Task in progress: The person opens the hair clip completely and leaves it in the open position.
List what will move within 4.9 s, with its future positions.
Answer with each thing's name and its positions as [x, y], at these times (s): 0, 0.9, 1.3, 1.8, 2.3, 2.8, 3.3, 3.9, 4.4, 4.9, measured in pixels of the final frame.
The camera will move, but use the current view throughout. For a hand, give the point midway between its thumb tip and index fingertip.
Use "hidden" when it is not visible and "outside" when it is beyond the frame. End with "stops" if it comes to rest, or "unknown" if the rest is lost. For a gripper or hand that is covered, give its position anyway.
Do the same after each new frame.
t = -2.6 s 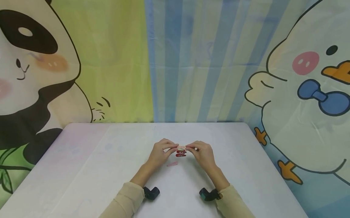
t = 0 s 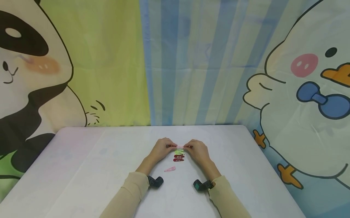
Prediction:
left hand: [175, 148] [176, 148] [175, 148] [175, 148] [175, 148] [175, 147] [173, 147] [173, 159] [174, 167] [173, 168]
right hand: [183, 148] [183, 149] [183, 149] [183, 149] [183, 149] [183, 150] [185, 149] [188, 151] [185, 161] [183, 165]

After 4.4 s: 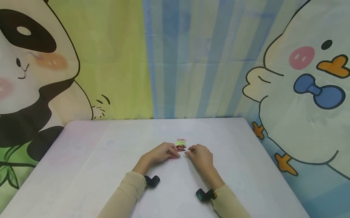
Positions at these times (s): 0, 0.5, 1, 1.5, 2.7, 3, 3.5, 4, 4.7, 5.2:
pink snap hair clip: [172, 159] [172, 159] [174, 161] [178, 159] [180, 157] [180, 156] [181, 155] [181, 151] stops
left hand: [176, 157] [175, 158] [173, 158] [173, 157] [176, 156] [176, 155] [177, 155] [176, 153] stops
right hand: [186, 152] [184, 155] [184, 156] [180, 158] [181, 158] [182, 156] stops

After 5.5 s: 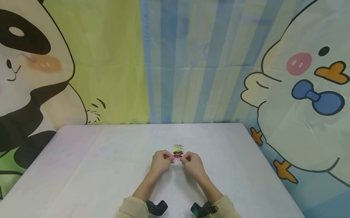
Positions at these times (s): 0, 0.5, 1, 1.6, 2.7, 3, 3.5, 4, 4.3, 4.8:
right hand: [180, 162] [180, 162] [181, 162] [181, 160] [180, 154] [180, 155] stops

